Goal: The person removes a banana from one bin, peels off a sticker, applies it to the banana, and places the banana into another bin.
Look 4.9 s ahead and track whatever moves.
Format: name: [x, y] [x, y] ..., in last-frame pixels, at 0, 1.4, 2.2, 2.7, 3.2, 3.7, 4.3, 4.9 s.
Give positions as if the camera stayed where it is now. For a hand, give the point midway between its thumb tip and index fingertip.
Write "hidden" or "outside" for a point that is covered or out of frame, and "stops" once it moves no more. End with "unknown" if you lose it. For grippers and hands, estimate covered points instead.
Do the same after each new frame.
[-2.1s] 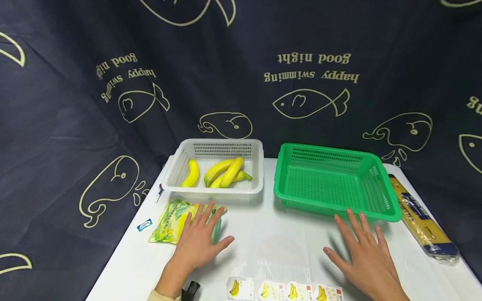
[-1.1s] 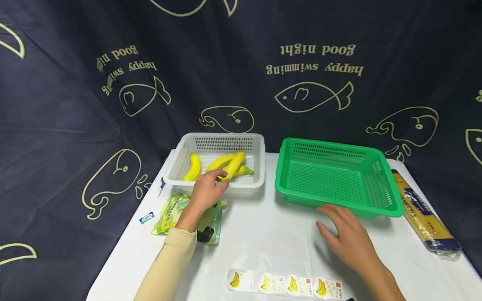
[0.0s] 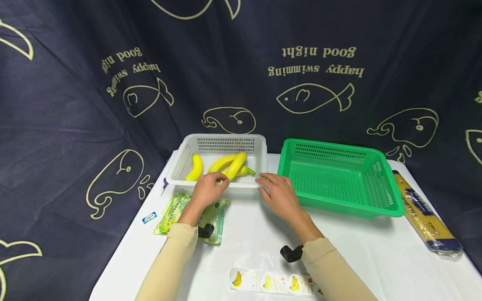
yellow banana: [236, 166] [236, 167] [235, 165] [234, 165] [234, 159] [233, 159] [227, 170] [227, 208]
left hand: [228, 180] [231, 178] [231, 172] [230, 170] [230, 166] [228, 165] [213, 182] [215, 215]

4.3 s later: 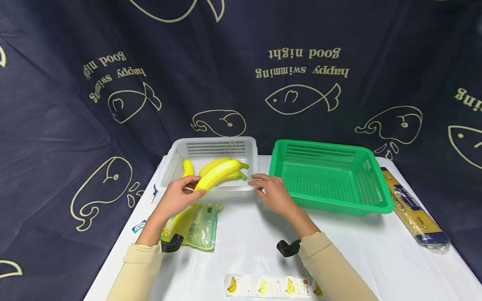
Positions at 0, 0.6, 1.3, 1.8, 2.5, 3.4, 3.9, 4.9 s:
yellow banana: [217, 174] [218, 213] [247, 231] [250, 235] stops
strip of banana stickers: [282, 287] [282, 287] [282, 287] [282, 287] [282, 287] [282, 287] [281, 285] [255, 273]
single banana sticker: [321, 288] [321, 288] [321, 288] [321, 288] [321, 288] [321, 288] [313, 280] [298, 265]
left hand: [203, 186] [207, 220] [234, 234] [236, 238] [238, 239] [237, 239] [236, 240] [266, 270]
right hand: [252, 188] [252, 187] [251, 186] [250, 188] [261, 202] [294, 259] [299, 288] [285, 263]

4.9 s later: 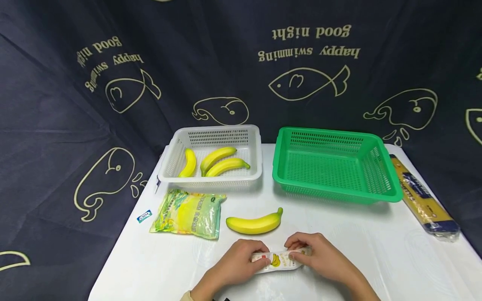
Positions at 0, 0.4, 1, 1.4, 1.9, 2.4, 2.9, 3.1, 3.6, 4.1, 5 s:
strip of banana stickers: [260, 263] [254, 258] [253, 264] [253, 265] [253, 266] [251, 265] [249, 270] [249, 270] [249, 268] [250, 267] [252, 255]
single banana sticker: [304, 256] [298, 249] [290, 249] [288, 248] [287, 250] [285, 248] [283, 252] [283, 252] [280, 246] [281, 244] [288, 245]
left hand: [271, 261] [260, 257] [276, 256] [276, 251] [276, 248] [275, 249] [273, 252] [272, 252] [272, 247] [272, 246] [277, 246]
right hand: [290, 254] [298, 247] [288, 243] [288, 243] [285, 242] [283, 239] [284, 240] [287, 241] [281, 253] [276, 259] [280, 258]

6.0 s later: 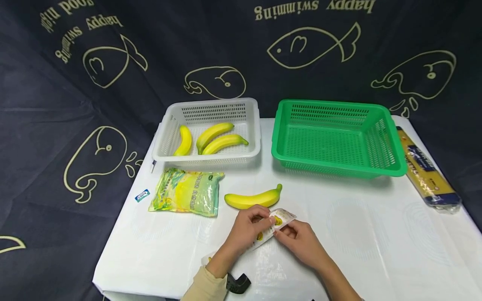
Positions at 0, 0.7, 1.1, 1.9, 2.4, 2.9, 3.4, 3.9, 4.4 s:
yellow banana: [254, 200] [254, 200] [254, 200] [254, 200] [254, 200] [254, 200] [254, 200] [255, 200] [267, 207]
strip of banana stickers: [252, 242] [254, 244] [265, 242] [282, 259] [285, 231] [284, 232] stops
single banana sticker: [282, 219] [282, 219] [284, 218] [266, 231] [256, 213] [256, 211] [266, 220] [276, 213] [274, 206]
left hand: [274, 222] [274, 222] [276, 225] [259, 227] [249, 213] [252, 211] [265, 217] [250, 207] [264, 218]
right hand: [276, 235] [272, 235] [280, 235] [300, 231] [306, 231] [313, 216] [272, 223] [281, 214] [279, 208]

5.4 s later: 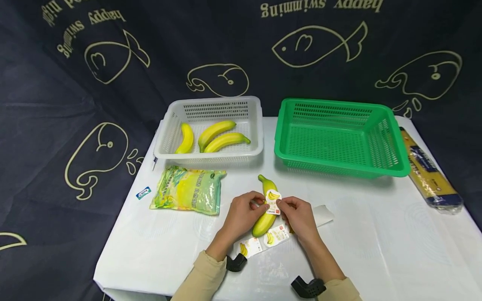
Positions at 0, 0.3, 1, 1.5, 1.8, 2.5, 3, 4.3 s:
left hand: [267, 204] [269, 202] [270, 204] [268, 203] [268, 204] [268, 204] [270, 207] [263, 219]
right hand: [278, 204] [279, 205] [282, 201] [277, 203] [277, 206] [279, 217] [276, 207] [284, 202]

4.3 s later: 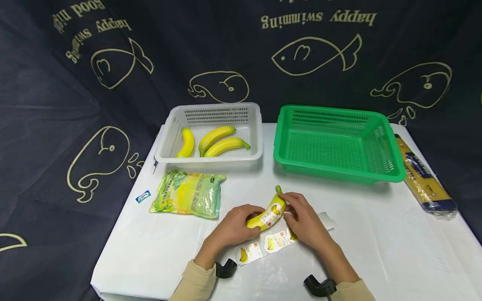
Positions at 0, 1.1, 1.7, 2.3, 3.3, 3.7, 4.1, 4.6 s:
yellow banana: [269, 217] [269, 216] [269, 216] [271, 216] [275, 214] [288, 184] [296, 151] [301, 137]
single banana sticker: [272, 215] [272, 214] [272, 215] [274, 214] [278, 212] [292, 182] [302, 147] [306, 132]
left hand: [262, 222] [263, 222] [263, 222] [265, 224] [267, 223] [278, 191] [291, 157] [301, 143]
right hand: [283, 205] [338, 169] [344, 172] [347, 174] [350, 177] stops

